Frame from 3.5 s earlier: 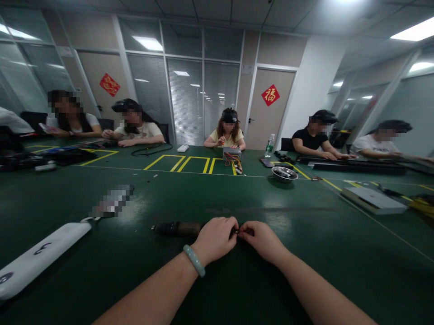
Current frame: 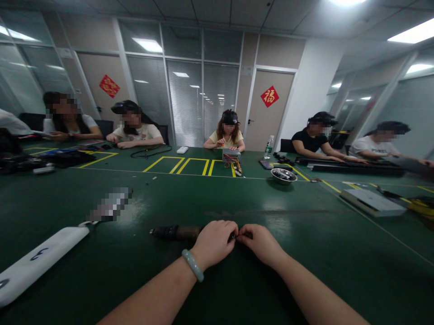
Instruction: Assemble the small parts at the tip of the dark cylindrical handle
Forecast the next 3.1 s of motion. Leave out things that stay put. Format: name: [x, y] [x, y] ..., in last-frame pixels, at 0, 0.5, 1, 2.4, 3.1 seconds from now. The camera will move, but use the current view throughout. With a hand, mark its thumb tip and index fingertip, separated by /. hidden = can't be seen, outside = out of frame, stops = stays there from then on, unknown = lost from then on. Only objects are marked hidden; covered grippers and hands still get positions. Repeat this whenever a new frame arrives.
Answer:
left hand: [234, 239]/[236, 237] [234, 239]/[236, 234] [233, 238]/[235, 236] [234, 239]/[235, 235] [234, 240]/[239, 226]

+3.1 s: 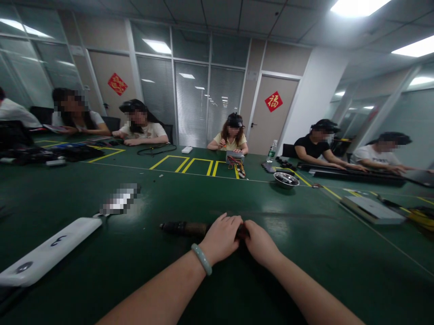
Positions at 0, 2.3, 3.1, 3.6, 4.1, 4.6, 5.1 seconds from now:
dark cylindrical tool handle with cord: [200, 230] [353, 232] [209, 225] [199, 232] [200, 231] [201, 224] [201, 229]
left hand: [239, 238]/[244, 225] [245, 246]/[243, 223] [242, 248]/[245, 212] [243, 241]/[240, 228] [242, 235]/[240, 225] [240, 231]/[238, 225] [242, 238]/[240, 223]
right hand: [247, 235]/[242, 233] [351, 239]/[377, 245] [236, 234]/[232, 217] [283, 264]/[272, 240] [267, 224]/[263, 218] [266, 232]/[271, 237] [255, 239]/[255, 241]

